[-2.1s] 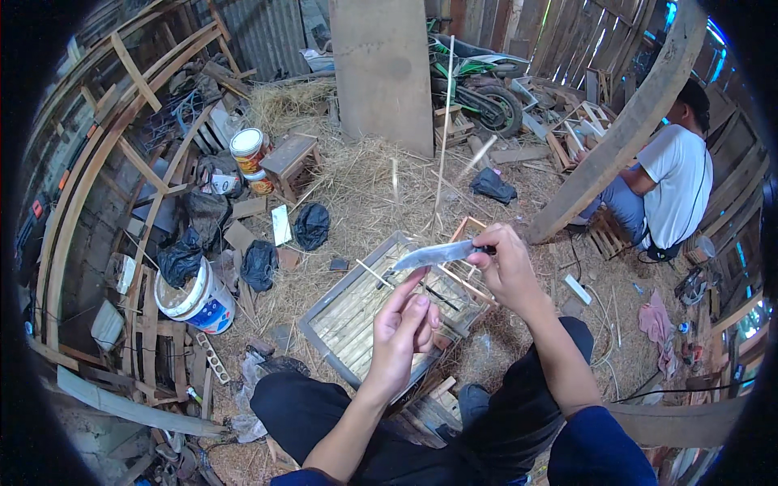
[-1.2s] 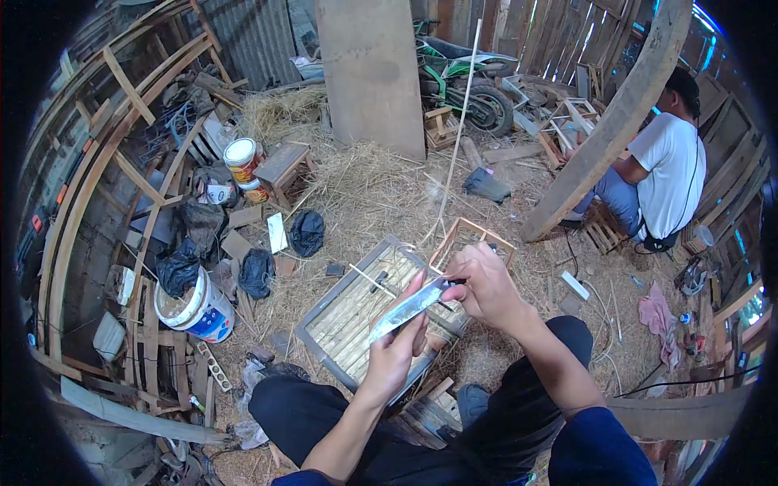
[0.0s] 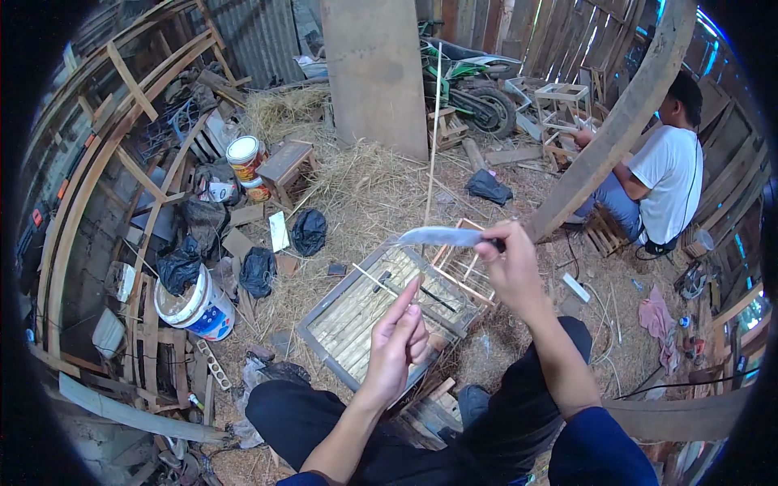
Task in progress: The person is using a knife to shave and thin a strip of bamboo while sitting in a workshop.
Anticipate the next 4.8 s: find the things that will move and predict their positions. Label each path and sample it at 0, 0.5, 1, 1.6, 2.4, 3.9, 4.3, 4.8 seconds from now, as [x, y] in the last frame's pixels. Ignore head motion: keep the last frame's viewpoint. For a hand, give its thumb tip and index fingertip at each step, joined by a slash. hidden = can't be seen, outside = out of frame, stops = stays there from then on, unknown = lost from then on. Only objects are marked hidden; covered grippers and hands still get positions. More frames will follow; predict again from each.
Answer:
steel knife with black handle: [452, 237] [403, 304] [416, 307] [462, 237] [417, 294] [414, 313] [414, 314] [501, 219]
long thin bamboo strip: [430, 194] [429, 196] [447, 194] [454, 205] [426, 202] [458, 201] [468, 206] [464, 225]
left hand: [414, 308]/[413, 279] [415, 304]/[412, 274] [424, 313]/[421, 281] [430, 314]/[431, 284] [411, 305]/[417, 287] [425, 315]/[425, 292] [427, 318]/[431, 317] [426, 320]/[429, 296]
right hand: [475, 243]/[488, 233] [428, 305]/[440, 285] [436, 305]/[449, 281] [479, 245]/[494, 232] [438, 298]/[450, 276] [433, 317]/[451, 287] [439, 313]/[458, 282] [505, 232]/[524, 219]

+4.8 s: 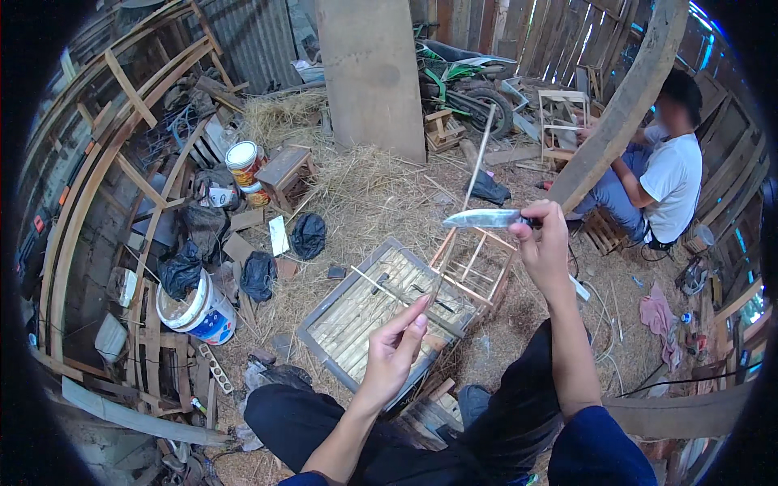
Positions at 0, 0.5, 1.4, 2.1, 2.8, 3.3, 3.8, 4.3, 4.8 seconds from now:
steel knife with black handle: [496, 219] [405, 309] [475, 223] [413, 294] [426, 290] [418, 302] [418, 287] [410, 307] [414, 307]
long thin bamboo strip: [458, 225] [440, 215] [458, 231] [464, 231] [470, 236] [463, 226] [427, 220] [435, 219] [434, 223]
left hand: [422, 319]/[426, 296] [412, 310]/[409, 286] [424, 315]/[428, 292] [420, 317]/[422, 297] [419, 327]/[421, 311] [415, 322]/[419, 306] [402, 310]/[407, 296] [406, 315]/[405, 296] [411, 316]/[412, 298]
right hand: [500, 231]/[519, 217] [425, 308]/[439, 287] [482, 239]/[497, 236] [446, 282]/[461, 269] [461, 277]/[479, 273] [449, 285]/[463, 279] [436, 291]/[453, 277] [430, 304]/[446, 287] [439, 304]/[454, 291]

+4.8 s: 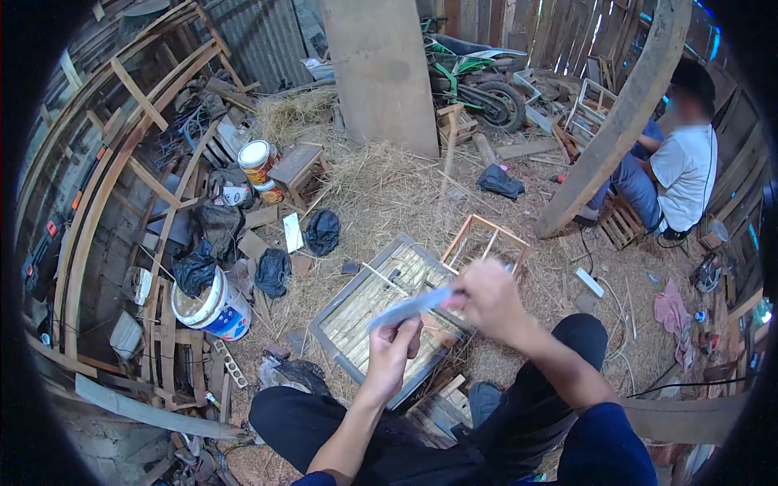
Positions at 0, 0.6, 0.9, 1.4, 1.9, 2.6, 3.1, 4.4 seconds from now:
steel knife with black handle: [421, 304] [456, 258] [483, 219] [417, 309] [471, 227] [446, 266] [445, 266] [409, 318]
long thin bamboo strip: [440, 219] [453, 227] [455, 232] [460, 231] [453, 233] [390, 229] [386, 229] [450, 223]
left hand: [417, 313]/[420, 294] [424, 320]/[427, 304] [425, 318]/[430, 303] [422, 319]/[426, 303] [420, 318]/[423, 303] [389, 302]/[377, 275] [388, 301]/[376, 275] [423, 318]/[427, 312]
right hand: [445, 300]/[461, 288] [470, 269]/[487, 260] [486, 243]/[499, 243] [454, 279]/[469, 275] [472, 258]/[486, 256] [459, 277]/[479, 266] [458, 276]/[479, 267] [433, 319]/[444, 299]

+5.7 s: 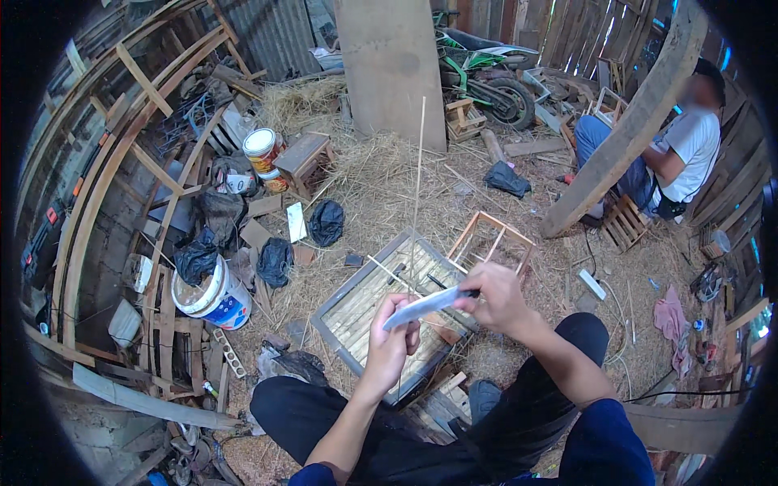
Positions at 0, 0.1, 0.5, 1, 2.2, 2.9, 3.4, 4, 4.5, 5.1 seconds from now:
steel knife with black handle: [433, 303] [419, 320] [418, 313] [460, 263] [421, 329] [499, 227] [418, 302] [442, 283] [461, 251] [444, 266]
long thin bamboo strip: [415, 231] [431, 234] [462, 222] [396, 223] [472, 226] [459, 222] [432, 220] [469, 221] [461, 230] [448, 230]
left hand: [406, 302]/[414, 309] [413, 306]/[421, 310] [427, 311]/[428, 304] [394, 290]/[408, 293] [434, 330]/[437, 319] [417, 319]/[427, 319] [414, 307]/[422, 301] [436, 313]/[443, 318] stops
right hand: [449, 305]/[465, 287] [437, 323]/[451, 303] [439, 314]/[454, 293] [475, 272]/[495, 260] [443, 333]/[457, 306] [510, 240]/[524, 236] [437, 308]/[454, 292] [463, 277]/[476, 265] [471, 267]/[479, 263] [463, 269]/[475, 264]

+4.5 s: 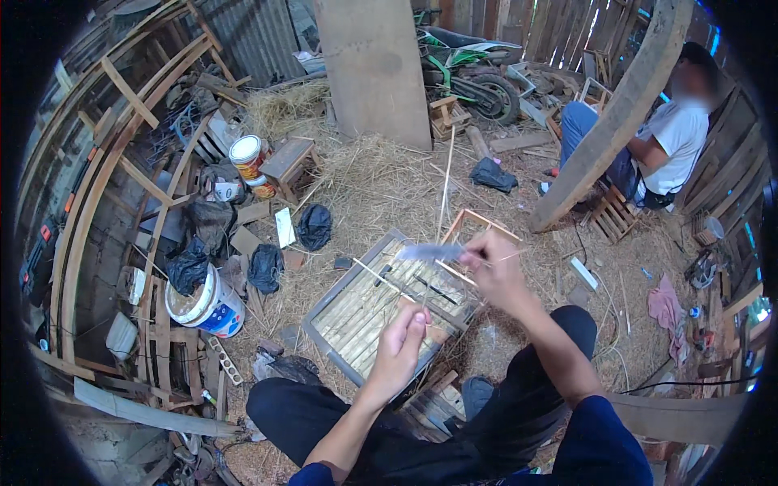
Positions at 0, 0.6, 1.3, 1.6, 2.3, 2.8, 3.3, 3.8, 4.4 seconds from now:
steel knife with black handle: [442, 252] [425, 268] [452, 238] [440, 253] [412, 303] [413, 297] [410, 308] [433, 257] [421, 281]
right hand: [453, 268]/[460, 263] [444, 270]/[457, 264] [452, 263]/[463, 260] [445, 272]/[456, 263] [429, 310]/[447, 293] [431, 302]/[445, 289] [435, 303]/[450, 292] [444, 274]/[456, 270] [436, 291]/[450, 285]

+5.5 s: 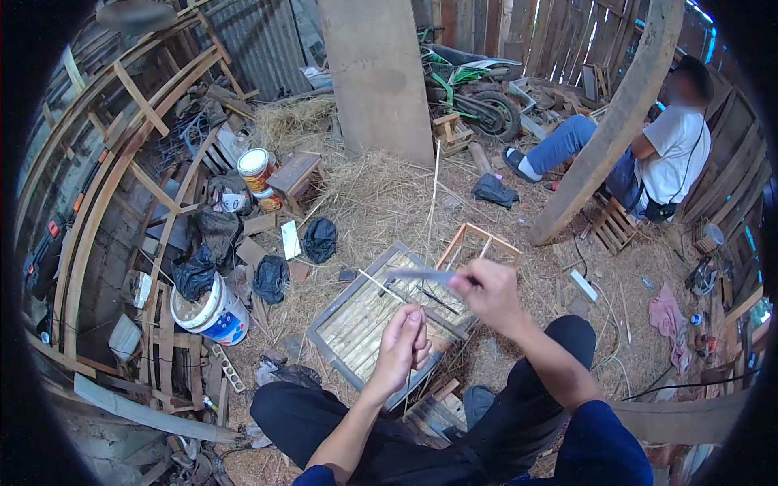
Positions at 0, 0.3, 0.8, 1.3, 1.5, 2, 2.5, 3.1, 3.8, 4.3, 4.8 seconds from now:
steel knife with black handle: [435, 276] [429, 270] [403, 305] [415, 292] [420, 280] [457, 240] [405, 317] [413, 310] [412, 313] [440, 263] [429, 270]
long thin bamboo strip: [429, 237] [423, 240] [418, 242] [415, 241] [410, 244] [421, 243] [430, 239] [430, 239] [439, 246] [422, 251] [396, 253]
left hand: [416, 311]/[423, 320] [411, 313]/[418, 326] [410, 312]/[416, 329] [409, 313]/[417, 323] [402, 310]/[410, 322] [415, 320]/[423, 331] [416, 316]/[424, 323] [415, 315]/[421, 324] [421, 323]/[427, 332] [408, 312]/[419, 322] [396, 301]/[405, 306]
right hand: [443, 289]/[457, 285] [435, 289]/[455, 289] [427, 302]/[444, 294] [433, 303]/[447, 295] [431, 294]/[447, 291] [456, 263]/[466, 265] [428, 312]/[445, 306] [435, 308]/[454, 296] [443, 294]/[456, 287] [451, 279]/[465, 271] [438, 289]/[444, 275]

